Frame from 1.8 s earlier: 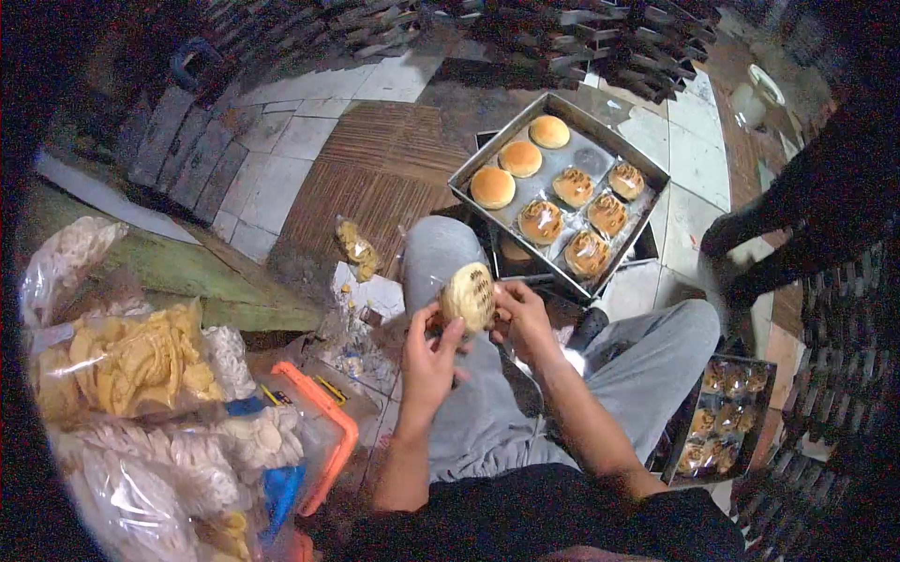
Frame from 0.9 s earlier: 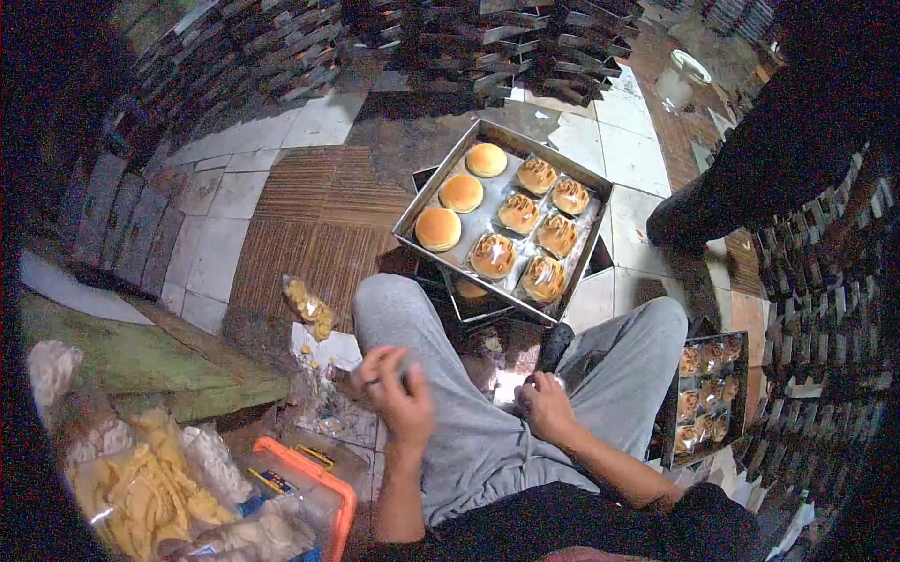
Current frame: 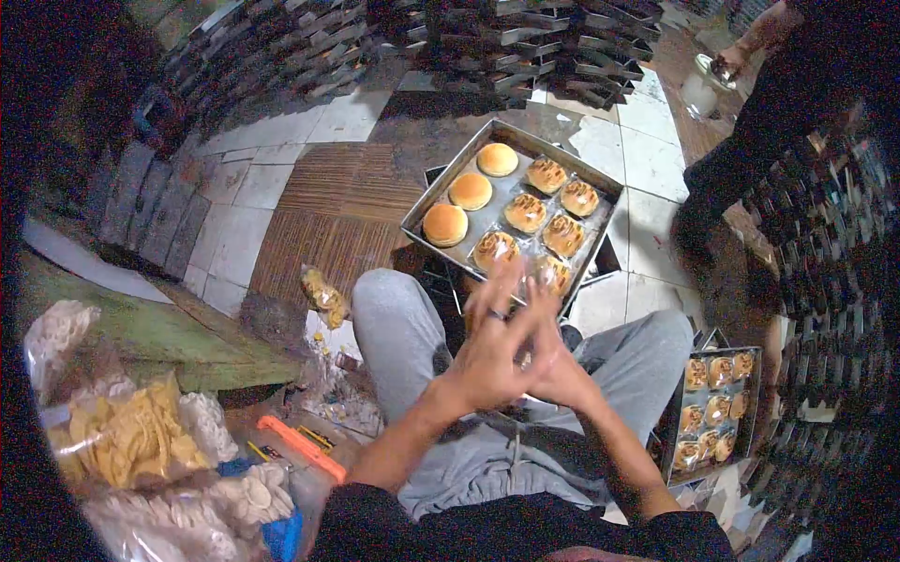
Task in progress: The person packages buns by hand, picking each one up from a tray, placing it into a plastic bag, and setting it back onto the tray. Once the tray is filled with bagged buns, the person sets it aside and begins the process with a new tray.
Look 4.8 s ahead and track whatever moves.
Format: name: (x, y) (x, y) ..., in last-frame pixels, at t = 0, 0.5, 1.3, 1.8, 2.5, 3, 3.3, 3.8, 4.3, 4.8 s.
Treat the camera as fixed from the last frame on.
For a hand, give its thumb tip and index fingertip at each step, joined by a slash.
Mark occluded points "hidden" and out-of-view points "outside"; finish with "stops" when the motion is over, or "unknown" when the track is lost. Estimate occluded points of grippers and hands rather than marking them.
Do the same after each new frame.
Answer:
round golden bun: (470, 191) (470, 194) (484, 315) (514, 277) (431, 318) (461, 334) (476, 357) (431, 341) (482, 190) (482, 190)
clear plastic bag: (515, 298) (414, 245) (440, 262) (510, 277) (438, 315) (466, 335) (477, 352) (431, 341) (482, 190) (482, 190)
left hand: (547, 357)/(565, 318) (379, 231)/(391, 221) (409, 257)/(437, 246) (488, 287)/(520, 269) (386, 316)/(384, 306) (400, 332)/(386, 331) (423, 318)/(410, 323) (417, 371)/(416, 372) (477, 331)/(475, 319) (519, 381)/(510, 375)
right hand: (505, 372)/(512, 303) (458, 187)/(462, 176) (500, 353)/(502, 299) (511, 377)/(510, 366) (443, 309)/(442, 298) (485, 312)/(496, 303) (499, 306)/(505, 301) (458, 334)/(459, 341) (502, 211)/(514, 210) (518, 416)/(515, 391)

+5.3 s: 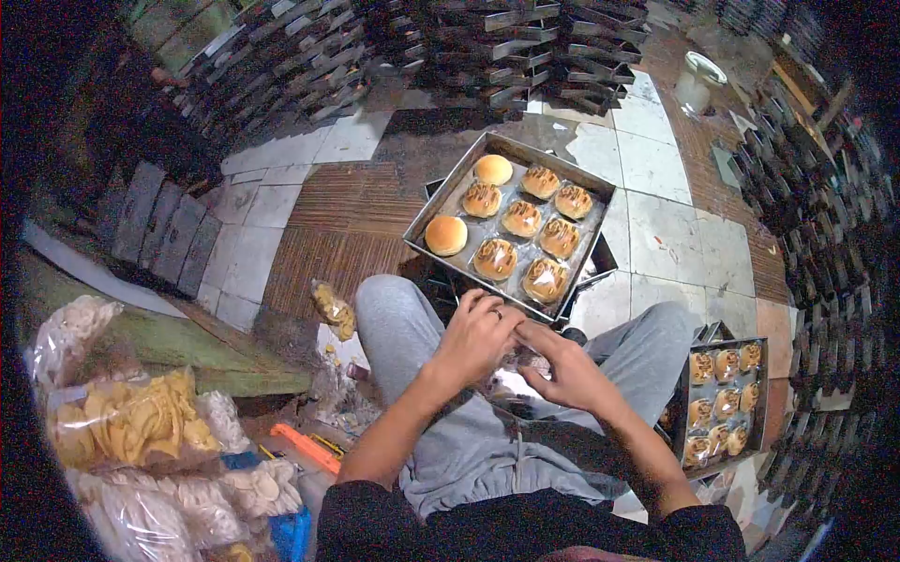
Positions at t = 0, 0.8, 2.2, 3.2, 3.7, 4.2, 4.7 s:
round golden bun: (446, 235) hidden (448, 258) (437, 307) (428, 321) (453, 269) (457, 232)
clear plastic bag: (517, 365) (405, 241) (450, 269) (434, 306) (427, 321) (452, 266) (457, 232)
left hand: (513, 342)/(521, 321) (372, 240)/(385, 224) (423, 274)/(454, 251) (371, 305)/(367, 305) (382, 338)/(378, 347) (436, 325)/(425, 304) (506, 335)/(498, 325)
right hand: (524, 374)/(522, 329) (440, 225)/(445, 210) (486, 349)/(487, 351) (455, 285)/(454, 275) (460, 309)/(462, 320) (459, 255)/(453, 261) (521, 398)/(516, 382)

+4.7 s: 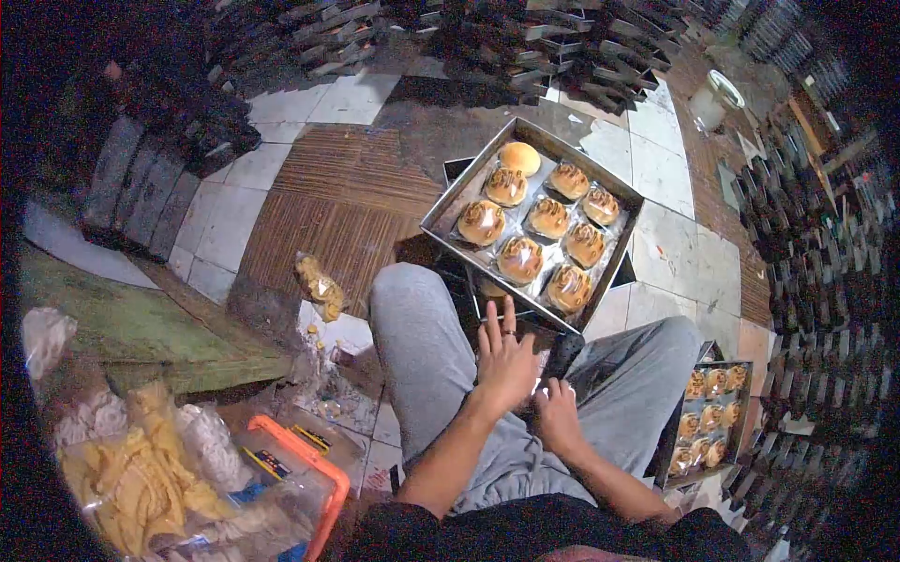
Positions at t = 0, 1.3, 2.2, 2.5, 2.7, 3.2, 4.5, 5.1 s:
round golden bun: (517, 159) (517, 159) (512, 327) (535, 311) (566, 295) (470, 310) (442, 340) (731, 382)
clear plastic bag: (537, 386) (422, 222) (489, 270) (534, 303) (574, 305) (475, 323) (445, 343) (731, 382)
left hand: (538, 349)/(527, 335) (413, 224)/(406, 211) (456, 267)/(489, 248) (502, 302)/(539, 278) (542, 312)/(569, 284) (431, 320)/(472, 286) (425, 368)/(426, 373) (451, 378)/(418, 343)
right hand: (540, 410)/(535, 394) (501, 176)/(504, 173) (536, 380)/(534, 342) (560, 404)/(549, 361) (570, 408)/(569, 356) (549, 410)/(544, 385) (481, 322)/(474, 339) (560, 197)/(569, 199)

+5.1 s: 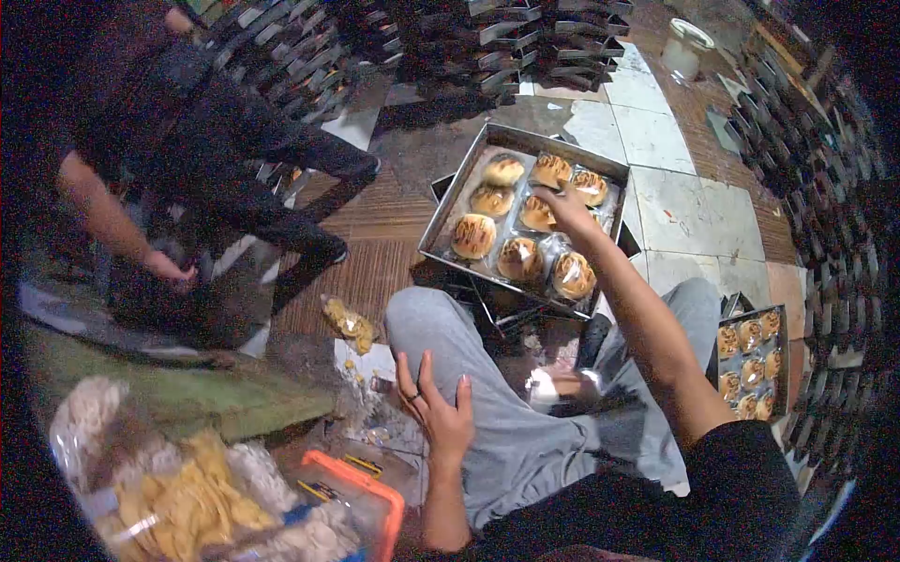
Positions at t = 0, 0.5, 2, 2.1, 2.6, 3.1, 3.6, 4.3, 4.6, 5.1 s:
square metal baking tray: (526, 216) (528, 210) (759, 377) stops
square metal baking tray: hidden (555, 250) (555, 250) (555, 250) (555, 250) (535, 255) (546, 263) stops
clear plastic bag: hidden hidden hidden hidden hidden hidden hidden (586, 418) (578, 414) (459, 293)
stack of clear plastic bags: (561, 385) (561, 385) (585, 396) (592, 399) (593, 407) (561, 413) (560, 384) (572, 412) stops
left hand: (463, 382)/(425, 356) (440, 371)/(406, 349) (562, 411)/(562, 407) (567, 414)/(566, 410) (579, 434)/(579, 431) (577, 433)/(575, 426) (559, 413)/(556, 408) (575, 424)/(569, 418) (590, 429)/(615, 408) (448, 279)/(455, 273)
right hand: (536, 190)/(549, 189) (592, 301)/(585, 302) (716, 397)/(695, 397) (716, 393)/(693, 399) (581, 369)/(584, 362) (545, 363)/(543, 361) (568, 364)/(567, 367) (620, 432)/(614, 418) (591, 456)/(597, 419) (529, 376)/(521, 345)

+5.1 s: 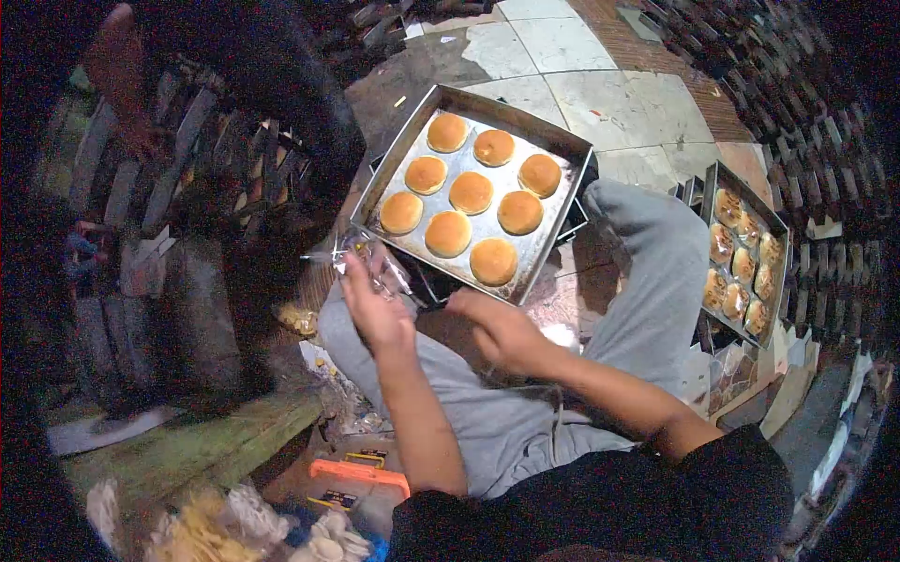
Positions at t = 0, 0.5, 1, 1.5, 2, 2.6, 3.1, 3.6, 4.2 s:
round golden bun: (492, 261) (498, 265) (466, 318) (462, 264) (428, 298) (432, 380) (447, 380) (477, 403) (442, 383)
clear plastic bag: (366, 267) (398, 269) (424, 277) (462, 268) (429, 302) (428, 368) (447, 377) (471, 392) (429, 369)
left hand: (346, 258)/(358, 247) (353, 262)/(378, 245) (379, 280)/(413, 246) (418, 273)/(456, 239) (382, 311)/(413, 267) (402, 391)/(389, 378) (403, 415)/(398, 414) (402, 407)/(395, 413) (360, 396)/(356, 401)
right hand: (475, 332)/(455, 300) (487, 282)/(491, 259) (504, 353)/(483, 296) (469, 337)/(468, 323) (506, 442)/(496, 430) (464, 353)/(459, 342) (502, 366)/(503, 351) (491, 350)/(490, 336) (464, 322)/(468, 314)

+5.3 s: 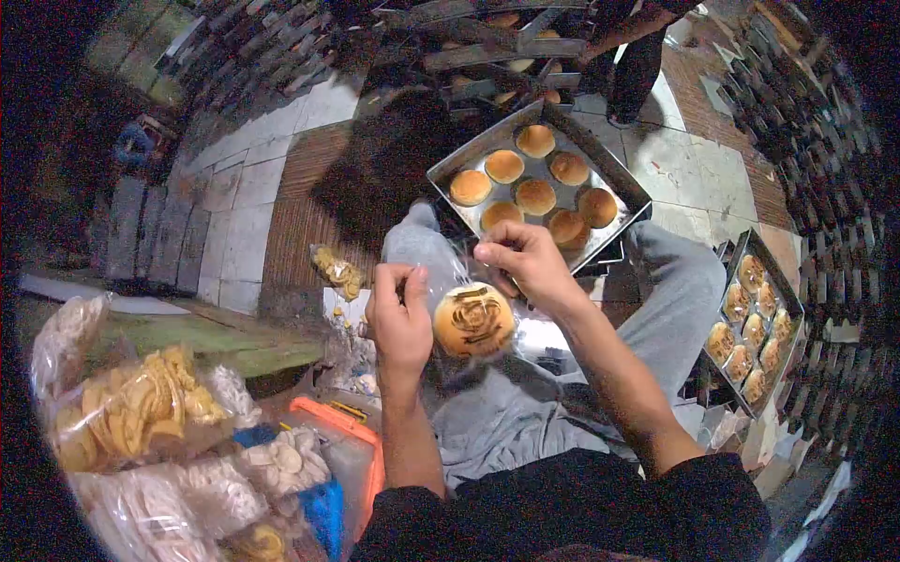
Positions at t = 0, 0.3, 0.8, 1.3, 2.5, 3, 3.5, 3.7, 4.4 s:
round golden bun: (472, 320) (443, 317) (522, 277) (526, 252) stops
round golden bun: (501, 216) (501, 216) (501, 216) (501, 216) (501, 216) (495, 226) (527, 272) (483, 259) (463, 237)
clear plastic bag: (467, 306) (443, 317) (522, 277) (526, 252) stops
clear plastic bag: hidden hidden hidden (544, 329) (497, 217) (418, 188) (459, 217) (472, 227) (463, 242)
left hand: (411, 275)/(406, 282) (414, 340)/(411, 347) (481, 327)/(477, 297) (542, 323)/(540, 307) (497, 219)/(495, 203) (390, 177)/(414, 168) (424, 195)/(452, 185) (427, 206)/(464, 190) (417, 241)/(459, 218)
right hand: (478, 249)/(483, 257) (479, 300)/(481, 316) (547, 260)/(543, 251) (555, 348)/(550, 325) (494, 295)/(510, 229) (492, 220)/(490, 216) (540, 298)/(542, 249) (503, 309)/(485, 266) (524, 273)/(523, 258)

